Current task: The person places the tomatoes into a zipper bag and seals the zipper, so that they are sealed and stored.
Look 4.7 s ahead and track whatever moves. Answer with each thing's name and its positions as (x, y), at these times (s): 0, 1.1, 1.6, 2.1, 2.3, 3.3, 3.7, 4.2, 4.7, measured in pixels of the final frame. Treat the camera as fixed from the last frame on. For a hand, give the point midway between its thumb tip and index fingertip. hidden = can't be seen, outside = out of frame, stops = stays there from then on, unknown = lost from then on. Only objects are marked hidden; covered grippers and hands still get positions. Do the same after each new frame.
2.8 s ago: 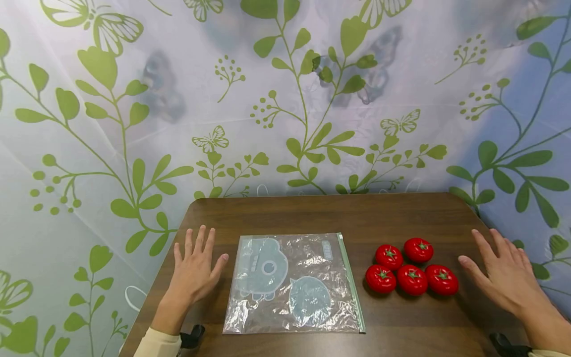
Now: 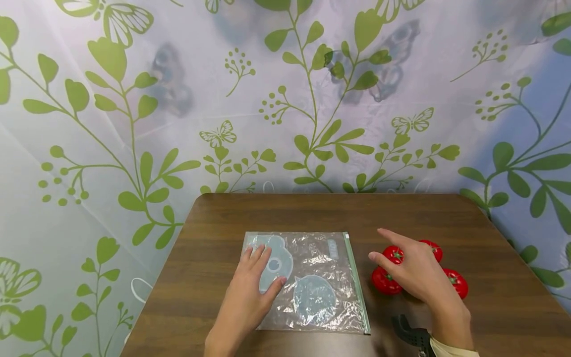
clear zipper bag with blue print: (298, 281) (298, 281) (294, 278) (292, 281) (290, 281) (289, 283) (288, 283) (286, 278) (280, 274)
left hand: (281, 266) (292, 286) (289, 288) (281, 288) (281, 287) (280, 287) (279, 289) (277, 285) (279, 275)
right hand: (379, 244) (363, 246) (358, 251) (354, 257) (353, 261) (340, 261) (340, 262) (337, 257) (336, 258)

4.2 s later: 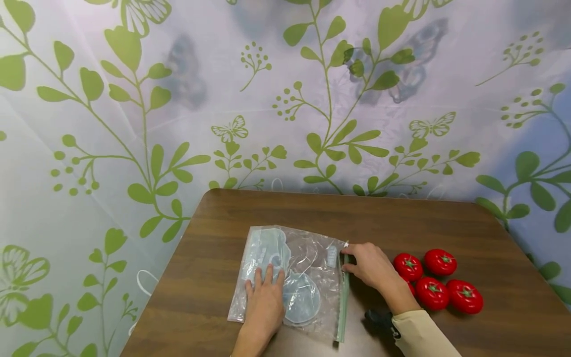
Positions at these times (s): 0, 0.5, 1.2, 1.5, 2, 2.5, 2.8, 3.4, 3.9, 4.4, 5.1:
clear zipper bag with blue print: (293, 280) (287, 276) (285, 276) (285, 275) (284, 276) (284, 275) (283, 274) (283, 274) (282, 274) (281, 273) (284, 269)
left hand: (283, 286) (286, 277) (338, 297) (351, 304) (351, 307) (350, 314) (349, 313) (343, 309) (335, 300) (332, 299) (333, 288)

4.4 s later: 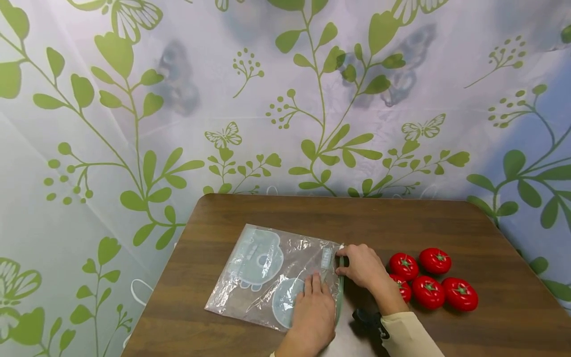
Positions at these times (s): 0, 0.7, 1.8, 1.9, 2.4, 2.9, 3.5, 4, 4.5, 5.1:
left hand: (330, 303) (331, 291) (327, 286) stops
right hand: (341, 266) (340, 261) (367, 266) (372, 267) (399, 270) (418, 273) (448, 278) (471, 284) (491, 286) (496, 293)

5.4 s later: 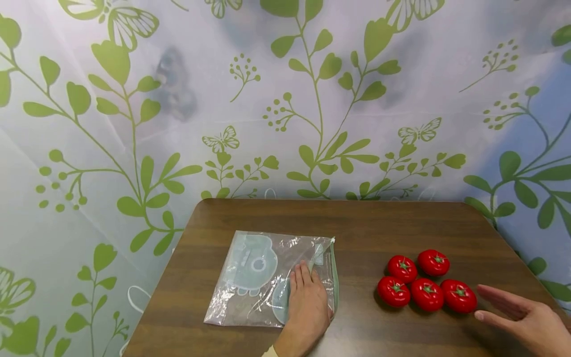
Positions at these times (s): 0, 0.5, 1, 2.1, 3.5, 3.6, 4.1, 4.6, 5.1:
red tomato: (459, 297) (457, 293) (464, 293) (435, 282) (352, 270) (349, 270) (336, 280) (328, 288) (321, 286)
right hand: (484, 297) (469, 293) (475, 293) (446, 282) (359, 269) (355, 269) (342, 278) (332, 288) (321, 287)

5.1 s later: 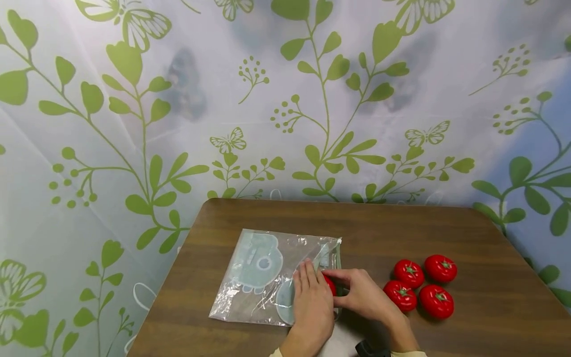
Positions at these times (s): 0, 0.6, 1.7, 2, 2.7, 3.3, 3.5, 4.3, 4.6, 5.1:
red tomato: (327, 288) (327, 287) (294, 287) stops
left hand: (328, 289) (327, 285) (321, 277) stops
right hand: (327, 288) (331, 288) (315, 284) (325, 286) (362, 285) (395, 291) (409, 293) (443, 297) (457, 303) (469, 307)

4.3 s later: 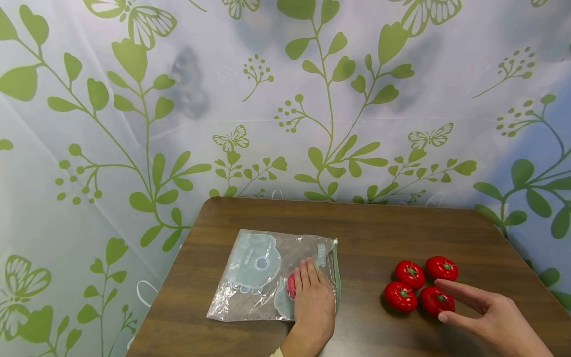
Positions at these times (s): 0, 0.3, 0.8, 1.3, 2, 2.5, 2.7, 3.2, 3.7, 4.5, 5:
red tomato: (436, 301) (436, 301) (436, 301) (436, 301) (437, 302) (440, 303) (443, 306) (449, 308) (434, 302) (394, 286) (368, 282)
right hand: (444, 298) (457, 305) (469, 309) (457, 307) (451, 303) (452, 305) (455, 307) (461, 310) (448, 302) (405, 287) (378, 281)

